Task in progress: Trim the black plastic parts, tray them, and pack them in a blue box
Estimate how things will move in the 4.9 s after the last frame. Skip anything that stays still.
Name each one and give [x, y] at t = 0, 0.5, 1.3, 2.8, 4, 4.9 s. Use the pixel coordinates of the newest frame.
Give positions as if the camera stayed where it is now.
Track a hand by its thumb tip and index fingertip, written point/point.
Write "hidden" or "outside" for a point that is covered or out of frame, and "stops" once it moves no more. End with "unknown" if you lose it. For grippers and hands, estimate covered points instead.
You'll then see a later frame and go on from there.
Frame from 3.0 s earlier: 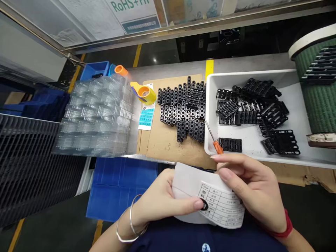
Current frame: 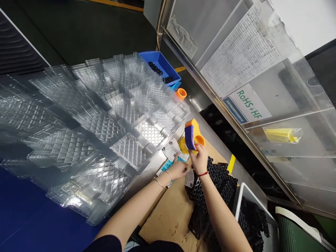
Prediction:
orange and yellow tape dispenser: [192, 137] [190, 141] [186, 144] [189, 153] [189, 153] hidden
white printed label with QR code: [190, 179] [188, 180] [188, 186] outside outside [120, 244]
left hand: [187, 171]/[186, 173] [185, 173]/[185, 175] [186, 180]/[185, 183] unknown
right hand: [191, 150]/[192, 148] [188, 150]/[191, 152] [183, 156]/[185, 150] outside outside [121, 243]/[118, 248]

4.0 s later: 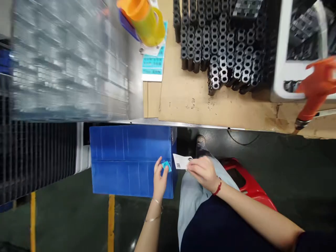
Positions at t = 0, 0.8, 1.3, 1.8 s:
white printed label with QR code: [182, 162] [174, 141] hidden hidden
small teal sticker: [166, 167] [170, 147] stops
left hand: [167, 165]/[168, 167] [171, 147]/[171, 148] stops
right hand: [186, 167]/[187, 169] [174, 140]/[174, 143] unknown

